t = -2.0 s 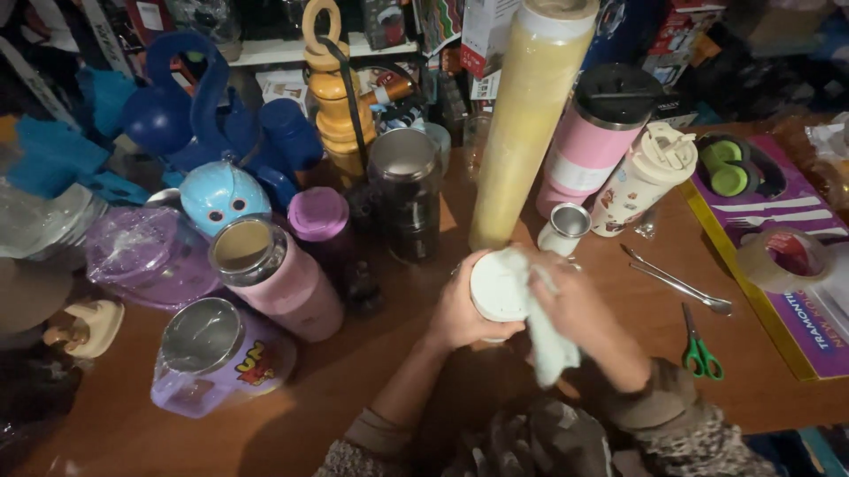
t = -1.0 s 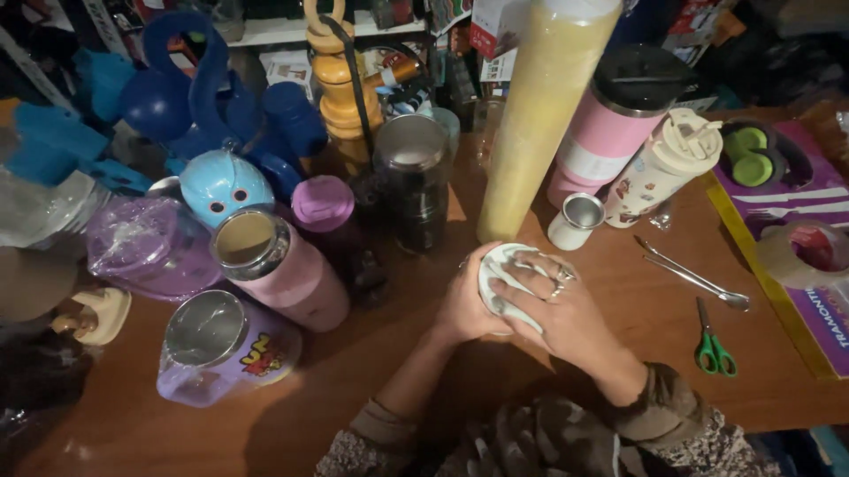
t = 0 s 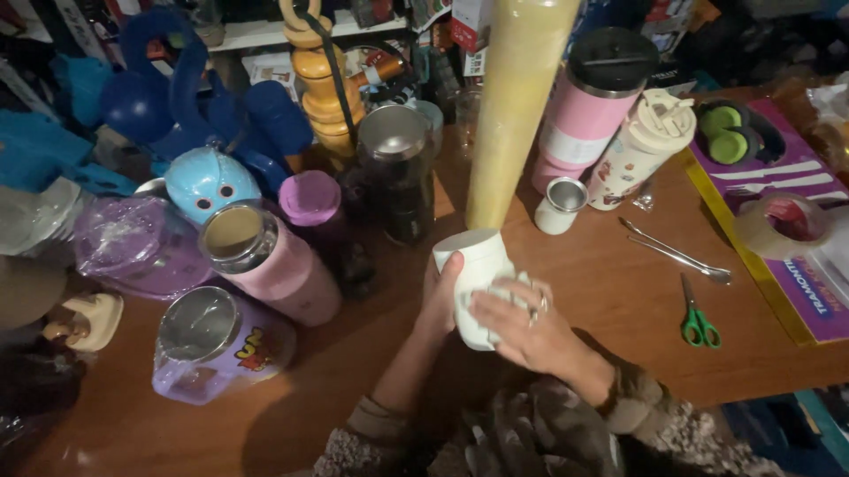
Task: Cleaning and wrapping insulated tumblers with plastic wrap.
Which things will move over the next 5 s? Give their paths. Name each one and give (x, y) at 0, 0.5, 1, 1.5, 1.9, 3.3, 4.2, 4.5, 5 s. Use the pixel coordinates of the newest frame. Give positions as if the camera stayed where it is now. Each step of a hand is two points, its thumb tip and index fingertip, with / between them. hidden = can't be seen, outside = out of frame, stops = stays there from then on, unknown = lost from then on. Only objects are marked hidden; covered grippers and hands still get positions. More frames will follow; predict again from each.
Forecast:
white insulated tumbler: (478, 289) (481, 294) (480, 302) (520, 285) (496, 293) (482, 299) (475, 294) (483, 296) (491, 295)
white flip-spout tumbler lid: (467, 244) (469, 249) (443, 248) (488, 267) (490, 265) (489, 274) (485, 273) (495, 275) (505, 279)
pale green cleaning cloth: (488, 307) (506, 312) (533, 332) (536, 328) (644, 256) (680, 225) stops
left hand: (461, 253)/(456, 243) (451, 255)/(473, 257) (390, 272)/(453, 241) (521, 327)/(460, 233) (518, 320)/(469, 240) (501, 326)/(478, 245) (500, 323)/(483, 250) (511, 327)/(483, 247) (513, 324)/(478, 253)
right hand: (497, 341)/(472, 309) (507, 344)/(481, 309) (523, 284)/(514, 271) (542, 271)/(542, 255) (649, 247)/(653, 229) (499, 312)/(491, 264) (468, 319)/(494, 269) (474, 312)/(515, 257) (473, 312)/(530, 216)

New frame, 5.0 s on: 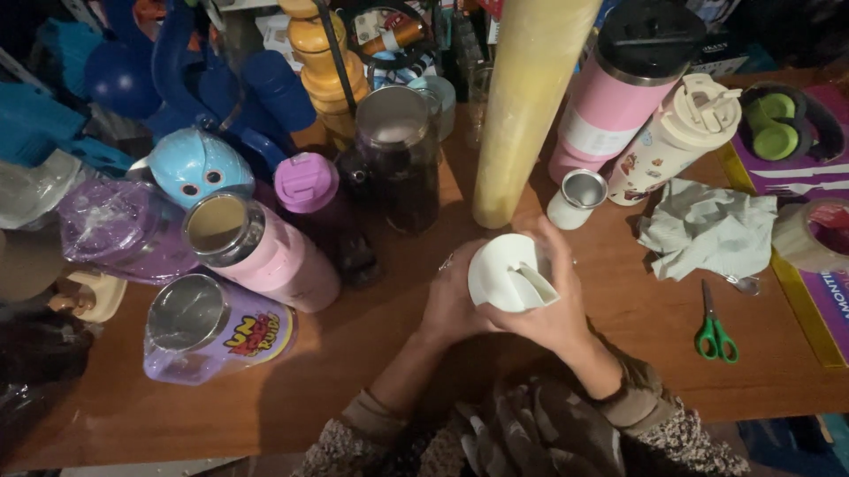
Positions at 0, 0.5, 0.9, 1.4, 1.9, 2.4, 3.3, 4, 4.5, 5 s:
white insulated tumbler: (496, 289) (497, 300) (496, 309) (484, 281) (488, 300) (489, 283) (490, 294) (490, 291) (488, 287) (493, 292)
white flip-spout tumbler lid: (512, 276) (515, 298) (518, 303) (507, 274) (513, 299) (521, 277) (528, 298) (611, 299) (533, 319) (534, 312)
left hand: (518, 321)/(486, 243) (515, 354)/(501, 260) (503, 364)/(510, 274) (509, 314)/(473, 237) (502, 350)/(503, 257) (510, 319)/(487, 242) (492, 333)/(496, 252) (495, 321)/(482, 251) (507, 323)/(496, 254) (508, 324)/(501, 258)
right hand: (475, 307)/(545, 210) (493, 347)/(519, 248) (526, 358)/(525, 222) (496, 327)/(604, 209) (509, 350)/(563, 224) (495, 319)/(586, 210) (518, 348)/(548, 232) (583, 345)/(660, 224) (524, 348)/(527, 278) (524, 345)/(531, 271)

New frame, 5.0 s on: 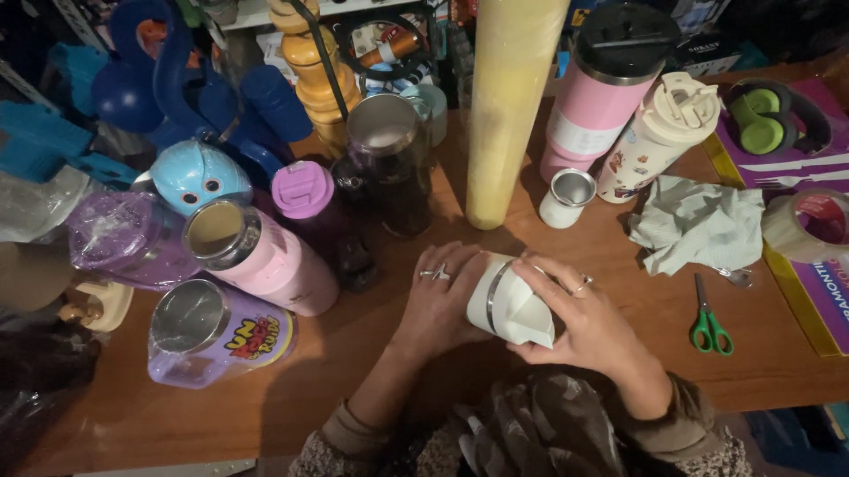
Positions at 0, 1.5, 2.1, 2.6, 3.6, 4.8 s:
white flip-spout tumbler lid: (523, 307) (560, 300) (555, 291) (545, 297) (555, 267) (552, 297)
left hand: (500, 322)/(490, 256) (463, 316)/(447, 242) (466, 342)/(431, 252) (460, 326)/(434, 249) (472, 330)/(435, 246) (432, 296)/(471, 280)
right hand: (515, 340)/(517, 266) (527, 349)/(550, 245) (553, 330)/(542, 237) (523, 344)/(526, 269) (535, 314)/(541, 249) (543, 358)/(596, 196)

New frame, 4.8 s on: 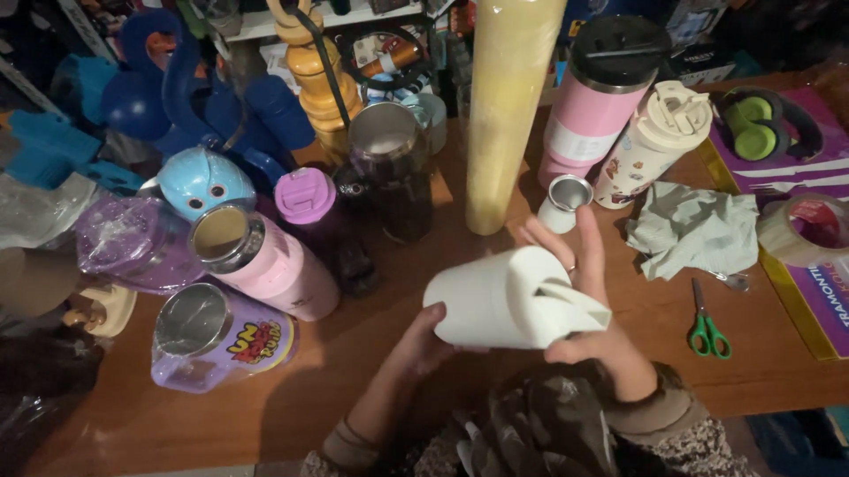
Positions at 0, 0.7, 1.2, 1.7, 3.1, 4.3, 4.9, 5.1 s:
white insulated tumbler: (475, 303) (488, 313) (495, 293) (489, 295) (485, 298) stops
white flip-spout tumbler lid: (547, 299) (529, 276) (523, 267) (500, 273) (502, 275) (495, 272) (486, 277) (485, 279)
left hand: (430, 301)/(468, 285) (456, 271)/(507, 298) (474, 287)/(450, 250) (508, 320)/(483, 261) (507, 318)/(476, 278) (517, 323)/(466, 253) (504, 330)/(477, 254) (501, 323)/(483, 262)
right hand: (538, 360)/(588, 202) (513, 328)/(583, 207) (492, 312)/(571, 211) (484, 318)/(532, 230) (517, 316)/(534, 255) (498, 263)/(501, 225) (476, 309)/(467, 251) (465, 307)/(457, 266)

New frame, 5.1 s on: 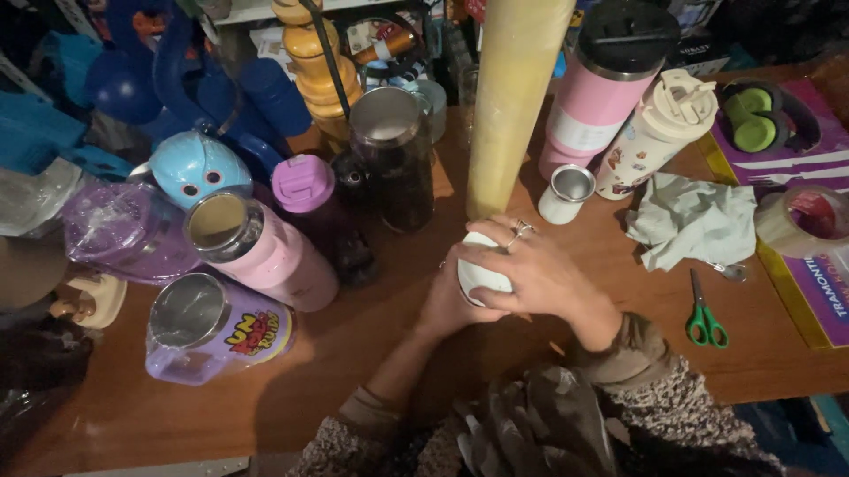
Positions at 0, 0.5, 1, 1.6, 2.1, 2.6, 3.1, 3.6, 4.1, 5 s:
white insulated tumbler: (480, 285) (485, 286) (495, 283) (495, 285) (500, 287) (502, 281) (501, 280) (500, 283) (498, 276) (438, 273)
white flip-spout tumbler lid: (488, 265) (494, 263) (503, 252) (497, 256) (503, 255) (505, 249) (503, 247) (504, 248) (503, 239) (435, 240)
small white steel-rimmed cup: (566, 193) (566, 193) (572, 196) (518, 237) (511, 231) (510, 221) (508, 217) (509, 218) (509, 213) (433, 216)
left hand: (502, 311)/(485, 249) (506, 313)/(475, 242) (514, 316)/(478, 242) (519, 320)/(487, 237) (517, 304)/(475, 226) (509, 299)/(492, 220) (509, 294)/(482, 218) (510, 310)/(473, 232) (503, 294)/(470, 226) (456, 297)/(413, 229)
right hand: (467, 293)/(459, 252) (490, 275)/(480, 228) (569, 211)/(579, 199) (510, 257)/(535, 242) (527, 280)/(570, 194) (520, 283)/(545, 219) (526, 282)/(541, 228) (529, 298)/(542, 248) (525, 295)/(540, 244) (486, 264)/(499, 227)

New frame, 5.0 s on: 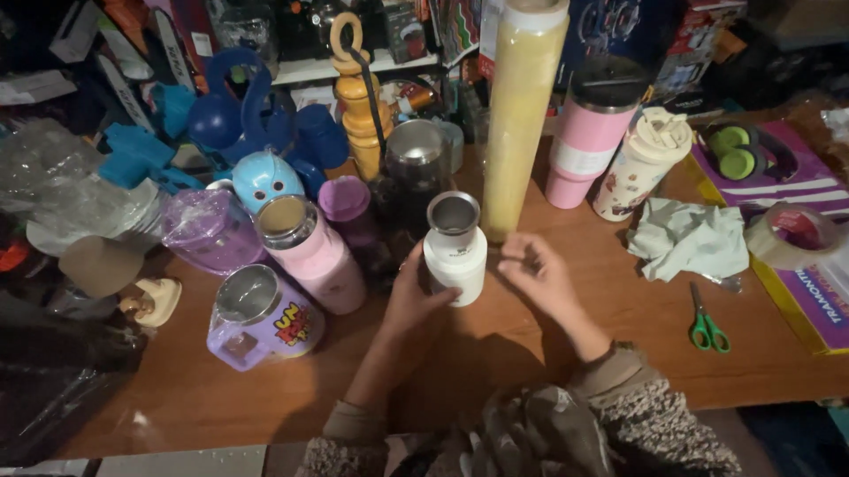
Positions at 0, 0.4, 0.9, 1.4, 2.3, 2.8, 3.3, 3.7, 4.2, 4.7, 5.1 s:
white flip-spout tumbler lid: (455, 248) (457, 244) (463, 241) stops
small white steel-rimmed cup: (454, 227) (457, 220) (463, 216) (476, 221) stops
left hand: (474, 298)/(436, 239) (477, 294)/(439, 237) (479, 298)/(435, 244) (495, 307)/(454, 243) (499, 300)/(449, 241) (494, 299)/(447, 242) (493, 305)/(445, 242) (479, 305)/(442, 252) (505, 289)/(455, 225) (485, 283)/(449, 232) (489, 285)/(450, 230)
right hand: (500, 269)/(511, 237) (514, 238)/(537, 203) (504, 253)/(527, 212) (477, 253)/(498, 181) (472, 255)/(500, 178) (471, 255)/(496, 184) (492, 247)/(524, 178) (504, 272)/(520, 216) (466, 272)/(485, 192) (450, 275)/(476, 205) (453, 278)/(477, 207)

